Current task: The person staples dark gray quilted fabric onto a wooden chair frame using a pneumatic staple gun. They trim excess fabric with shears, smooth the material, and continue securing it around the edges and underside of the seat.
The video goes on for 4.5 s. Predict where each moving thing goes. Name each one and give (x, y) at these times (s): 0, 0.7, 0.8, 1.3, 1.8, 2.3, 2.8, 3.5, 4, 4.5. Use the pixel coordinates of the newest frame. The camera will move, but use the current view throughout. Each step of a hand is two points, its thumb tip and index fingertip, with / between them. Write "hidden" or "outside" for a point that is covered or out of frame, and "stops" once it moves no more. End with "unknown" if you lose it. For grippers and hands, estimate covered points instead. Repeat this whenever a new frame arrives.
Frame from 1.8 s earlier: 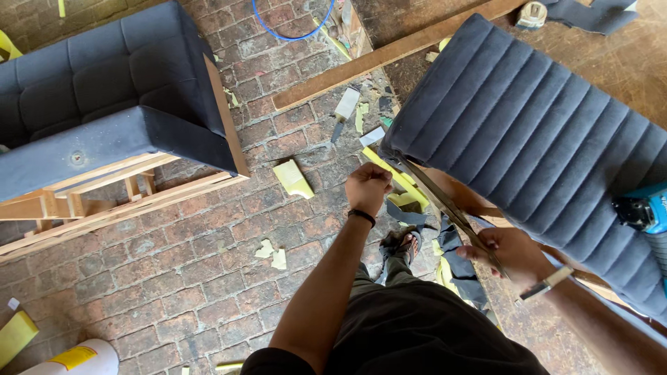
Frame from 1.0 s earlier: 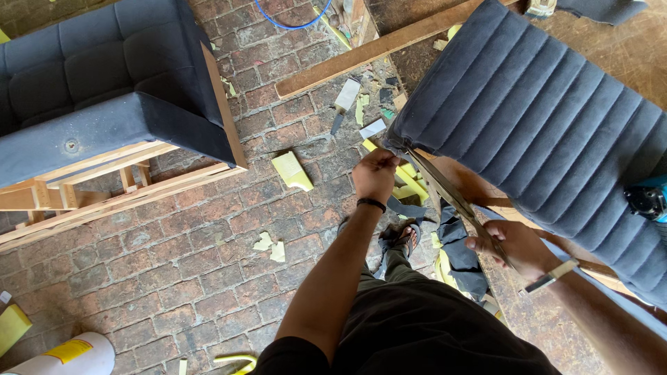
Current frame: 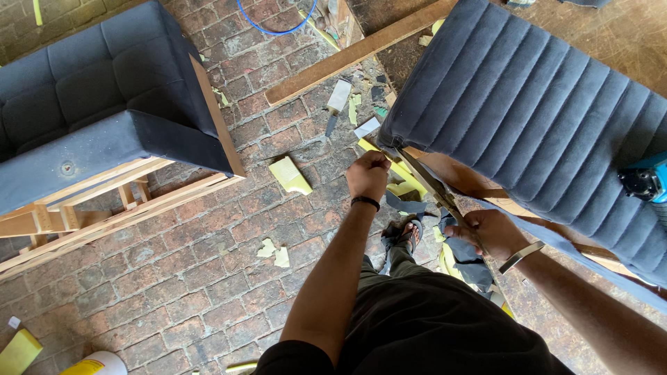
large metal shears: (446, 200) (455, 204) (457, 206) (459, 212) (459, 222) (468, 222) (471, 218) (449, 213) (460, 222) (456, 219)
left hand: (383, 164)/(385, 162) (375, 179)/(379, 176) (378, 183)/(377, 172) (387, 167)/(388, 168) (396, 176)/(396, 168) (405, 166)/(400, 167) (406, 164)/(404, 166) (391, 187)/(390, 189) (397, 154)/(397, 157) (393, 169)/(389, 156)
right hand: (448, 233)/(462, 241) (457, 236)/(468, 242) (460, 240)/(472, 247) (460, 241)/(472, 249) (467, 253)/(476, 260) (480, 260)/(482, 261) (479, 253)/(484, 255) (462, 250)/(470, 254) (470, 258)/(472, 259) (457, 255)/(465, 261)

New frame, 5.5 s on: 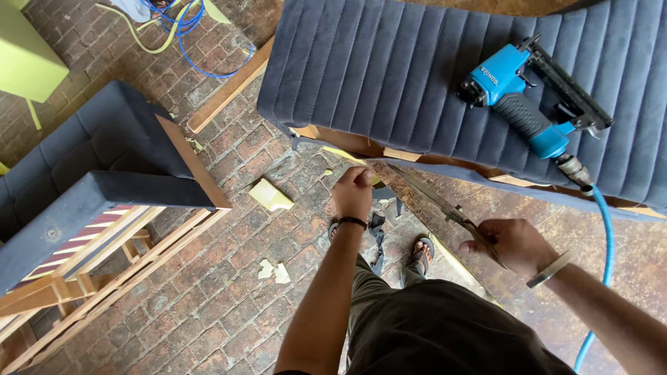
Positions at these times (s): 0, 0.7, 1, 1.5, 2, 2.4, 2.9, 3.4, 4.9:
large metal shears: (451, 211) (431, 196) (429, 197) (424, 177) (419, 170) (494, 208) (456, 196) (499, 239) (512, 252)
left hand: (371, 167)/(367, 162) (366, 158)/(371, 158) (355, 164)/(357, 160) (355, 141)/(361, 141) (355, 159)/(357, 159) (420, 161)/(415, 162) (389, 166)/(385, 167) (453, 187)/(449, 176) (393, 197)/(389, 185)
right hand: (463, 247)/(477, 247) (436, 228)/(453, 228) (438, 230)/(455, 230) (431, 213)/(453, 211) (430, 208)/(449, 203) (499, 248)/(515, 247) (465, 230)/(481, 236) (506, 279)/(518, 285) (520, 294)/(536, 297)

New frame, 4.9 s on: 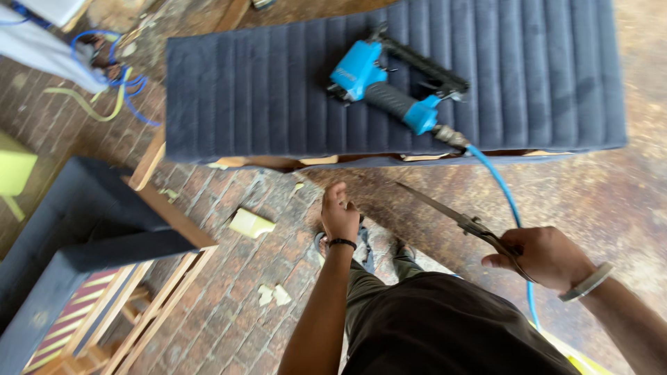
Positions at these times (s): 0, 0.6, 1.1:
large metal shears: (469, 224) (389, 226) (322, 201)
left hand: (353, 199)/(346, 189) (316, 167)/(318, 171) (310, 187)/(325, 187)
right hand: (484, 264)/(504, 262) (411, 262)/(439, 260) (344, 240)/(354, 225)

